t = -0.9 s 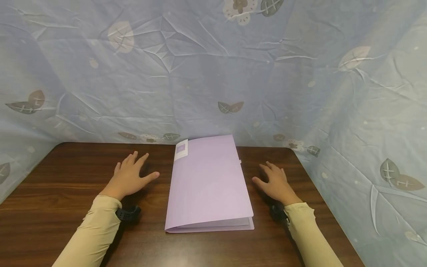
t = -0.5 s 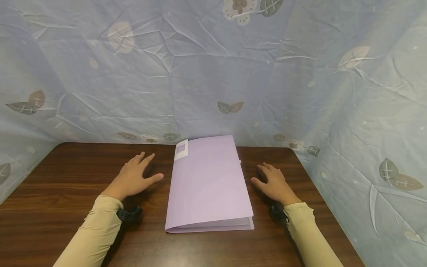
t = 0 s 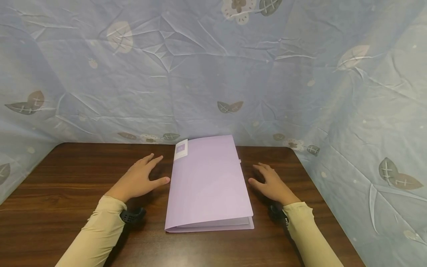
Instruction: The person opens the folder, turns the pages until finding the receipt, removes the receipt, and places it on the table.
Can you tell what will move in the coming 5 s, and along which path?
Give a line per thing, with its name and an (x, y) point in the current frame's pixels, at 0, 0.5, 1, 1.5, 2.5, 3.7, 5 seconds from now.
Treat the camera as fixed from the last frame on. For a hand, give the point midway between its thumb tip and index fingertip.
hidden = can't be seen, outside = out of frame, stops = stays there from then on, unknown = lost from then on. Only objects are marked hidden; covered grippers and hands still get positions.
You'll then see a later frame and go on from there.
left hand: (165, 167) (173, 174) (179, 183) (181, 187) (184, 189) (195, 191) (197, 192)
right hand: (251, 172) (248, 175) (247, 175) (248, 174) (234, 176) unknown

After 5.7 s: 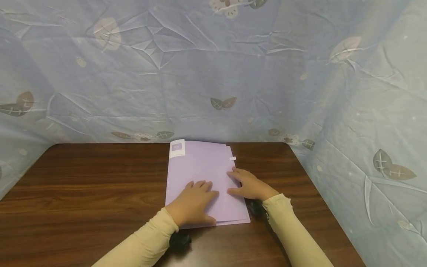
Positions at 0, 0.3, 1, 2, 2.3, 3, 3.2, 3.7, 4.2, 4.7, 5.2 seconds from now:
purple folder: (205, 184) (205, 184) (205, 184) (204, 183) (204, 182) (204, 183) (204, 182) (204, 182) (204, 182) (204, 179) (194, 180)
left hand: (215, 206) (224, 210) (224, 209) (240, 206) (243, 209) (243, 210) (244, 209) (244, 209) (224, 206) (217, 194) (190, 182)
right hand: (228, 181) (232, 179) (235, 177) (233, 177) (232, 179) (238, 180) stops

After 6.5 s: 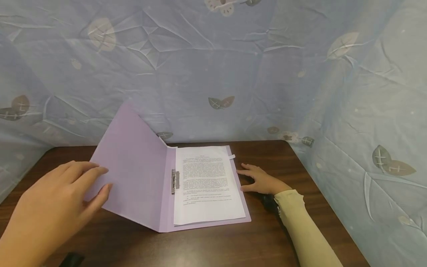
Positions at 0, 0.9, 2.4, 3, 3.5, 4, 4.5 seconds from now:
purple folder: (168, 183) (162, 187) stops
left hand: (108, 178) (112, 198) (173, 189) stops

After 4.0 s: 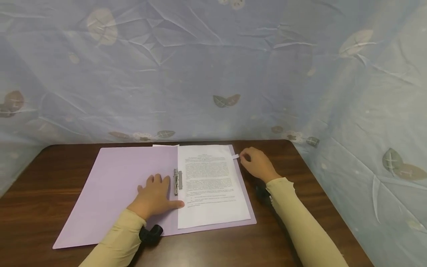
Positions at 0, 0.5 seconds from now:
right hand: (239, 159) (224, 152)

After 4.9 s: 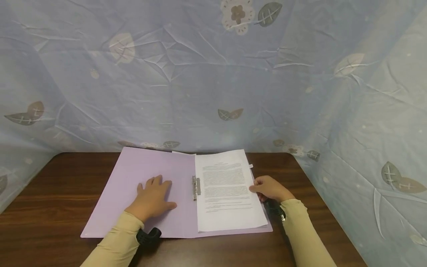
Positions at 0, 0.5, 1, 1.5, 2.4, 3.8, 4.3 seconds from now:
white printed page: (227, 191) (231, 189) (231, 190) (232, 185) (219, 179) (177, 184) (177, 185)
right hand: (252, 191) (255, 189) (257, 187) (257, 178) (229, 157) (157, 186) (156, 190)

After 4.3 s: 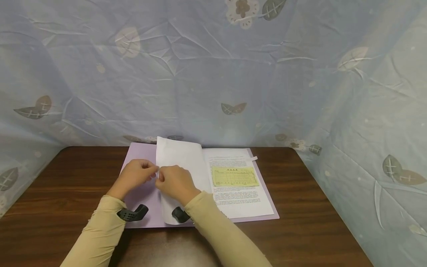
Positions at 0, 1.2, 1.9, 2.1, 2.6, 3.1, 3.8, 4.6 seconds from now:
white printed page: (181, 178) (181, 182) (181, 185) stops
left hand: (157, 171) (160, 169) (162, 183) (163, 184) (169, 187) stops
right hand: (161, 182) (248, 180) (249, 183) (249, 184) (249, 184) (248, 184) (250, 179) (250, 179)

